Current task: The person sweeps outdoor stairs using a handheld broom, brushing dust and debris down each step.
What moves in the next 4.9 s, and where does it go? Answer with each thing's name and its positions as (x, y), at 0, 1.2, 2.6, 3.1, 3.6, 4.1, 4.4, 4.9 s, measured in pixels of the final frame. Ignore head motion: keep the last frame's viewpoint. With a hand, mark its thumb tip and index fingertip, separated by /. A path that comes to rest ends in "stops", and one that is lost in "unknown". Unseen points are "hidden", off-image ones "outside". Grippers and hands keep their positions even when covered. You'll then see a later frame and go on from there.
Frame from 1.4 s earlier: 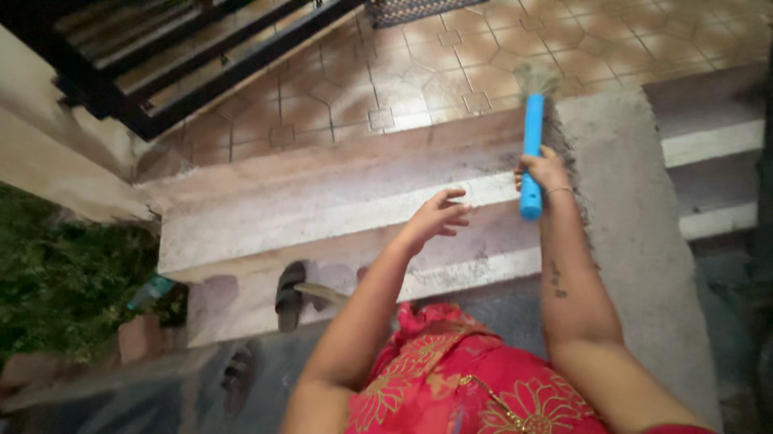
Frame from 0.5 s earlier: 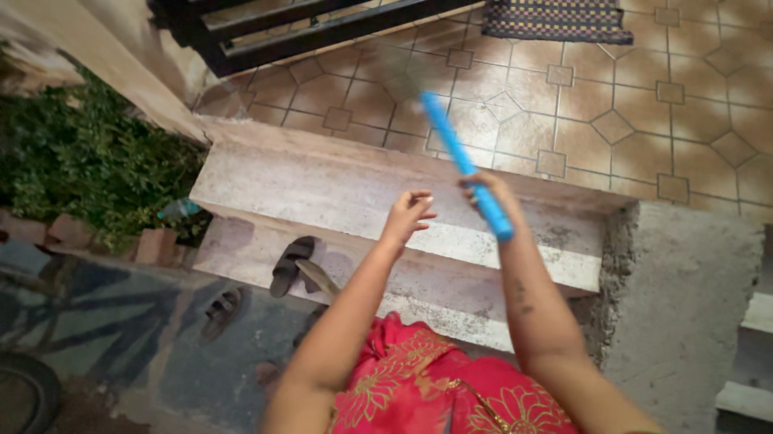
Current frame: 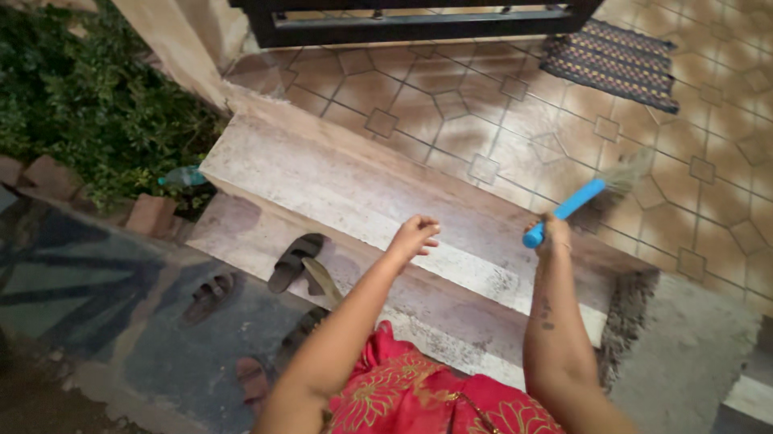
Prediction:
grass broom with blue handle: (583, 195) (376, 121) (594, 210) outside (634, 203) (548, 183) (639, 207) (399, 174)
left hand: (436, 228)/(435, 223) (412, 191)/(405, 178) (615, 256)/(586, 233) (624, 285)/(588, 259) (591, 238)/(584, 238) (512, 214)/(500, 206) (470, 209)/(470, 205) (394, 213)/(390, 208)
right hand: (540, 208)/(538, 212) (423, 189)/(416, 191) (638, 269)/(628, 265) (765, 341)/(762, 347) (622, 255)/(604, 247) (604, 239)/(575, 225) (597, 217)/(595, 222) (403, 241)/(416, 216)

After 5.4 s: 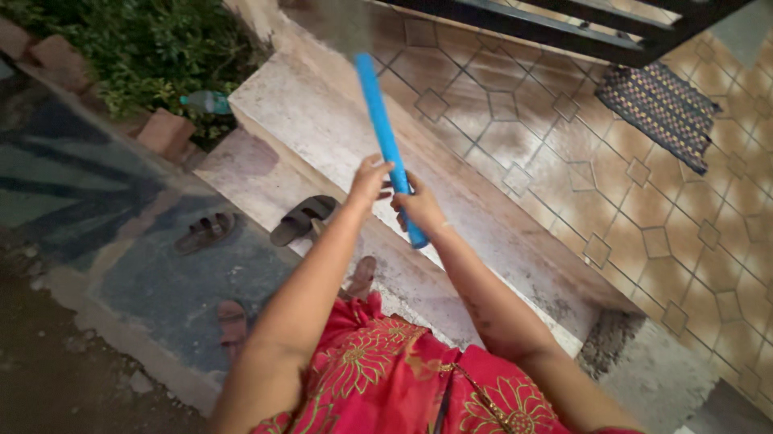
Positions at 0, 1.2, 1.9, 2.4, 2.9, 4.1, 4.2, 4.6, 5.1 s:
grass broom with blue handle: (377, 108) (326, 127) (336, 127) (324, 117) (350, 88) (413, 101) (392, 87) (344, 72) (367, 60)
left hand: (391, 166)/(382, 155) (330, 178)/(326, 173) (350, 178)/(348, 174) (368, 160)/(385, 168) (302, 131)/(309, 129) (375, 149)/(375, 149) (378, 146)/(377, 146) (369, 147)/(357, 137) (409, 122)/(412, 83)
right hand: (394, 197)/(401, 167) (360, 180)/(359, 167) (362, 176)/(362, 177) (381, 174)/(376, 168) (343, 136)/(348, 141) (402, 163)/(414, 156) (389, 152)/(402, 138) (407, 128)/(397, 102) (401, 99)/(391, 99)

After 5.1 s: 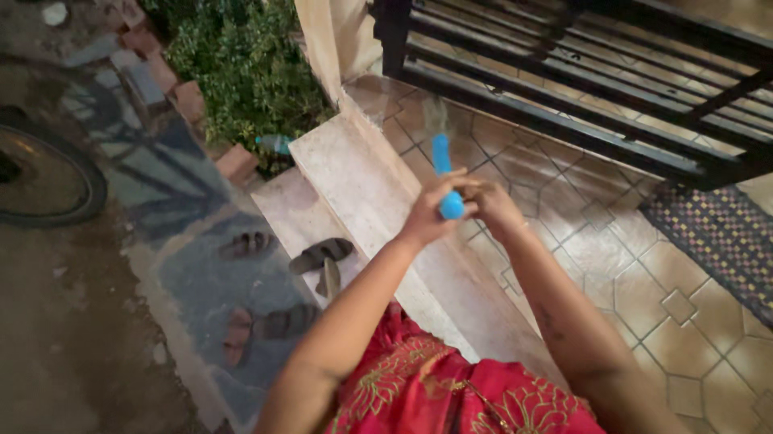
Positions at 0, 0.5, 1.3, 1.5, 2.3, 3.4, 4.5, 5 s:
grass broom with blue handle: (442, 154) (362, 134) (532, 232) (495, 178) (582, 275) (522, 181) (471, 175) (419, 176)
left hand: (468, 215)/(479, 184) (367, 172)/(353, 175) (483, 225)/(475, 231) (494, 251)/(477, 247) (531, 260)/(528, 261) (493, 206)/(492, 203) (480, 215)/(471, 208) (414, 209)/(406, 202)
right hand: (464, 190)/(455, 188) (359, 151)/(356, 146) (493, 234)/(493, 229) (489, 185)/(486, 183) (538, 272)/(552, 252) (543, 209)/(528, 207) (477, 211)/(470, 211) (409, 196)/(409, 199)

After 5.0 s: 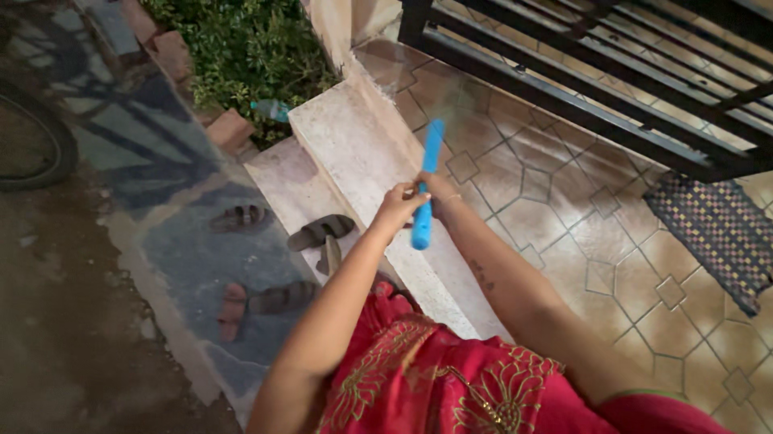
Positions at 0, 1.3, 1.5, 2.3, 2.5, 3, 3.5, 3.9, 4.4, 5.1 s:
grass broom with blue handle: (431, 157) (443, 157) (522, 192) (581, 245) (521, 211) (602, 254) (563, 204) (494, 142) (441, 142) (588, 341)
left hand: (428, 196)/(418, 187) (510, 292)/(499, 279) (524, 307)/(506, 293) (519, 291)/(518, 279) (520, 301)/(518, 297) (543, 309)/(547, 303) (505, 230)/(504, 241) (454, 186)/(459, 197) (443, 206)/(447, 214) (527, 376)/(514, 379)
right hand: (419, 178)/(418, 181) (453, 191)/(448, 198) (502, 211)/(498, 217) (523, 263)/(532, 258) (500, 251)/(513, 231) (556, 283)/(550, 277) (514, 214)/(516, 220) (457, 180)/(486, 172) (431, 189)/(448, 167) (535, 344)/(534, 346)

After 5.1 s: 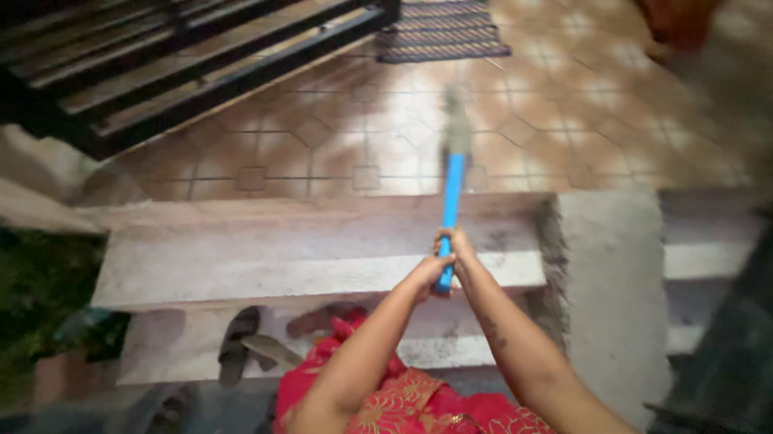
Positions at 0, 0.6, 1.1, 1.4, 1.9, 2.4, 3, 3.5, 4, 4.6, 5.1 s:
grass broom with blue handle: (454, 187) (512, 219) (597, 218) (519, 212) (506, 195) (355, 207) (499, 188) (440, 202) (628, 170) (483, 182) (599, 152)
left hand: (455, 255)/(454, 265) (520, 254)/(512, 254) (522, 268)/(516, 264) (514, 262)/(506, 259) (448, 252)/(446, 247) (382, 232)/(377, 227) (432, 237)/(427, 233) (501, 225)/(473, 218) (566, 235)/(555, 226) (542, 201)/(505, 199) (609, 201)/(592, 180)
right hand: (438, 229)/(440, 230) (536, 250)/(531, 256) (571, 237)/(571, 240) (536, 238)/(536, 246) (488, 210)/(490, 214) (399, 209)/(400, 214) (477, 219)/(483, 218) (489, 231)/(480, 242) (600, 200)/(597, 204) (526, 209)/(517, 215) (604, 206)/(590, 205)

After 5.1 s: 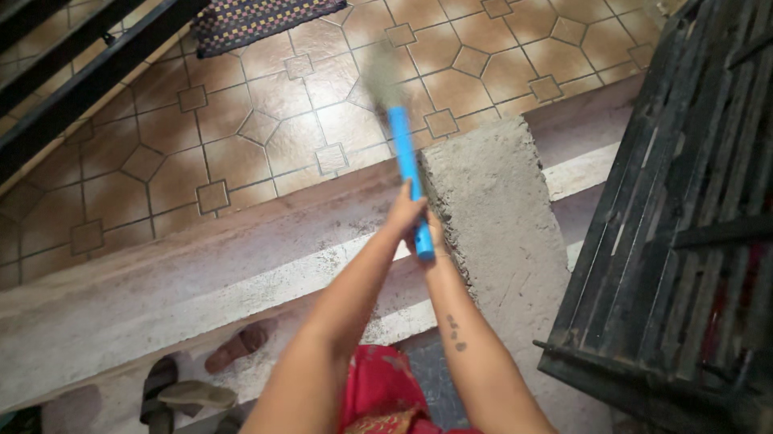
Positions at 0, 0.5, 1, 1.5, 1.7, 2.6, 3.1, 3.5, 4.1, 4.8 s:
grass broom with blue handle: (405, 147) (481, 167) (219, 254) (271, 259) (307, 249) (110, 303) (406, 246) (231, 304) (290, 331) (402, 335)
left hand: (424, 199)/(408, 178) (375, 230)/(382, 222) (270, 274)/(257, 259) (182, 354)/(138, 313) (179, 388)/(146, 330) (117, 342)/(101, 320) (203, 334)/(212, 313) (239, 328)/(234, 312) (330, 345)/(321, 329) (396, 382)/(390, 363)
right hand: (424, 204)/(412, 206) (462, 221)/(471, 210) (260, 321)/(258, 289) (288, 296)/(293, 288) (309, 286)/(314, 280) (189, 319)/(185, 323) (370, 272)/(374, 273) (247, 380)/(254, 348) (353, 360)/(350, 368) (424, 376)/(424, 373)

